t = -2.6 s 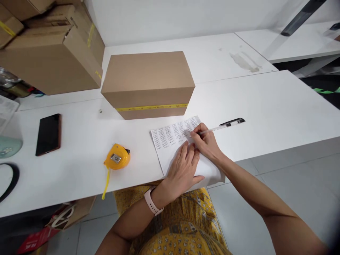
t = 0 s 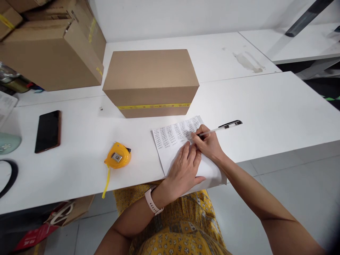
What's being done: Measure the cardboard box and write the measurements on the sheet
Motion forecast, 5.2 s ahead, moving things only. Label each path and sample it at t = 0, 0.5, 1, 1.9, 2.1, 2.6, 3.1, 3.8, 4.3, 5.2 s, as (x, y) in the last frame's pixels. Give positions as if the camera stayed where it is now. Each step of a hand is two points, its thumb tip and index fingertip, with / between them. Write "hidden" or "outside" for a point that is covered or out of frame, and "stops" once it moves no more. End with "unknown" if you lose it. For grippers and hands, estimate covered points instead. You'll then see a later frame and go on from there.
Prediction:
black and white pen: (217, 129) (218, 128) (217, 129) (216, 129) (217, 128) (217, 129) (217, 129) (218, 128) (217, 128) (237, 136)
left hand: (205, 178)/(198, 149) (205, 178)/(198, 150) (205, 178)/(198, 149) (205, 178)/(198, 150) (205, 178)/(197, 150) (205, 178)/(198, 150) (205, 178)/(198, 149) (205, 178)/(197, 150) (205, 178)/(198, 150) (158, 162)/(154, 150)
right hand: (191, 134)/(198, 138) (192, 134)/(198, 138) (192, 134)/(198, 138) (192, 134)/(198, 138) (192, 134)/(198, 138) (192, 134)/(198, 138) (193, 134)/(199, 138) (193, 133)/(200, 137) (194, 134)/(200, 137) (235, 125)/(228, 121)

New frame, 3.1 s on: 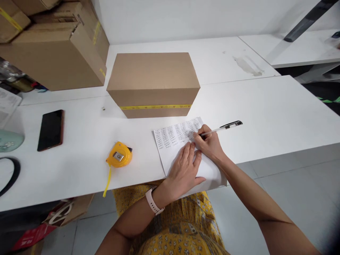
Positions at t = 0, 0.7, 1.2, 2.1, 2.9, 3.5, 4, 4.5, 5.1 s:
yellow tape measure: (120, 155) (120, 155) (120, 155) (120, 155) (174, 190) (67, 70) (103, 70) (104, 72) (158, 138)
black and white pen: (218, 130) (218, 129) (217, 129) (236, 137) (227, 148) stops
left hand: (205, 179)/(198, 150) (205, 179)/(198, 150) (205, 179)/(198, 150) (160, 161)/(155, 149) (189, 228)/(185, 191) (46, 40)/(58, 56) (90, 47)/(97, 61) (91, 48)/(99, 61) (147, 139)/(156, 129)
right hand: (194, 135)/(200, 138) (194, 134)/(200, 138) (194, 134)/(200, 138) (235, 127)/(228, 123) (201, 209)/(193, 215) (197, 56)/(206, 67) (184, 65)/(188, 65) (184, 67)/(188, 70) (168, 29)/(173, 43)

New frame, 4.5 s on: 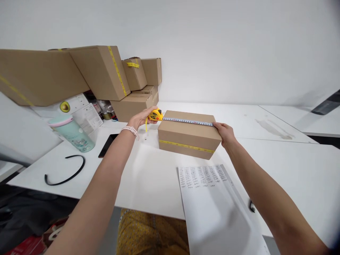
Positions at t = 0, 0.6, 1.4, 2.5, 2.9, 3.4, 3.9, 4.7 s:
yellow tape measure: (156, 116) (183, 171) (190, 161) (177, 164) (188, 175) (199, 178) (199, 179) outside
cardboard box with yellow tape stripe: (189, 133) (189, 133) (189, 133) (193, 124) (192, 123) (192, 122) (192, 122) (190, 134)
left hand: (160, 107)/(159, 112) (191, 163)/(191, 161) (193, 150)/(196, 156) (183, 166)/(181, 153) (197, 177)/(192, 166) (208, 185)/(201, 171) (208, 186)/(201, 171) outside/(200, 241)
right hand: (212, 123)/(215, 125) (204, 105)/(206, 110) (198, 98)/(197, 106) (213, 108)/(210, 110) (213, 106)/(205, 101) (210, 107)/(200, 104) (208, 106)/(201, 103) (243, 145)/(224, 142)

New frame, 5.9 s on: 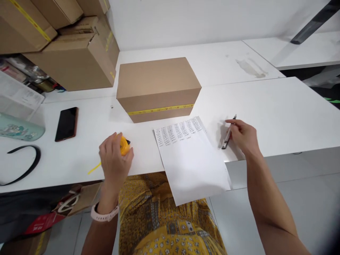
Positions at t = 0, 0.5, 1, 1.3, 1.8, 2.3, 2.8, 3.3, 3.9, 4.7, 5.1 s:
black and white pen: (229, 132) (252, 144) (222, 128) (222, 127) stops
left hand: (132, 148)/(126, 135) (201, 174)/(195, 151) (202, 168)/(197, 148) (210, 165)/(200, 145) stops
right hand: (231, 126)/(225, 124) (240, 126)/(238, 129) (197, 128)/(199, 133) (198, 128)/(201, 131) (196, 131)/(201, 134) (196, 132)/(201, 134) (197, 131)/(202, 134) stops

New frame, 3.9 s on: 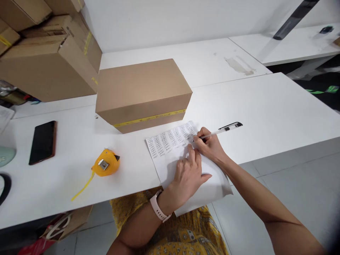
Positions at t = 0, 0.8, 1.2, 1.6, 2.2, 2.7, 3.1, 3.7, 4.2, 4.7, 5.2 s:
yellow tape measure: (106, 164) (106, 164) (106, 164) (106, 164) (106, 164) (106, 164) (106, 164) (111, 162) (140, 179) (146, 184) (114, 163)
black and white pen: (217, 132) (217, 133) (216, 133) (217, 133) (219, 132) (218, 132) (218, 133) (225, 136) (227, 181) stops
left hand: (209, 173)/(196, 150) (209, 173)/(195, 152) (209, 173)/(196, 152) (209, 174)/(196, 151) (209, 173)/(196, 151) (209, 174)/(196, 151) (209, 174)/(196, 151) (123, 161)/(111, 150) (145, 182)/(138, 160) (154, 197)/(146, 163) (110, 166)/(110, 139)
right hand: (193, 138)/(198, 140) (194, 138)/(198, 140) (193, 138)/(198, 140) (195, 138)/(199, 140) (196, 137)/(201, 140) (196, 136)/(200, 140) (195, 136)/(201, 140) (230, 127)/(221, 121) (199, 154)/(189, 151) (161, 179)/(164, 173) (176, 114)/(180, 126)

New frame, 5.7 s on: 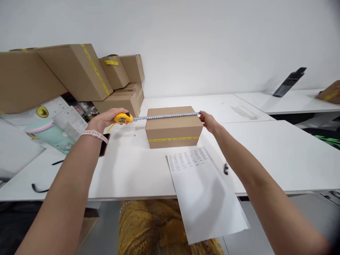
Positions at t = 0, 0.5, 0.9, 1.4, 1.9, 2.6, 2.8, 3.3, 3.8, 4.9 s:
yellow tape measure: (123, 118) (136, 117) (136, 117) (148, 145) (178, 144) (169, 149) (141, 153) (138, 134) (173, 162) (181, 163)
cardboard box with yellow tape stripe: (174, 127) (174, 127) (174, 127) (174, 127) (174, 127) (174, 127) (174, 127) (174, 123) (172, 118) (172, 118)
left hand: (131, 112)/(129, 115) (143, 111)/(142, 114) (143, 112)/(142, 115) (157, 140)/(160, 138) (179, 128)/(180, 136) (169, 138)/(173, 142) (146, 146)/(143, 143) (139, 127)/(140, 127) (179, 158)/(178, 154) (187, 160)/(183, 155)
right hand: (199, 111)/(201, 116) (191, 113)/(194, 117) (191, 114)/(194, 118) (194, 101)/(196, 106) (170, 104)/(172, 107) (178, 92)/(178, 99) (204, 102)/(199, 108) (190, 103)/(194, 109) (188, 98)/(183, 97) (183, 103)/(173, 99)

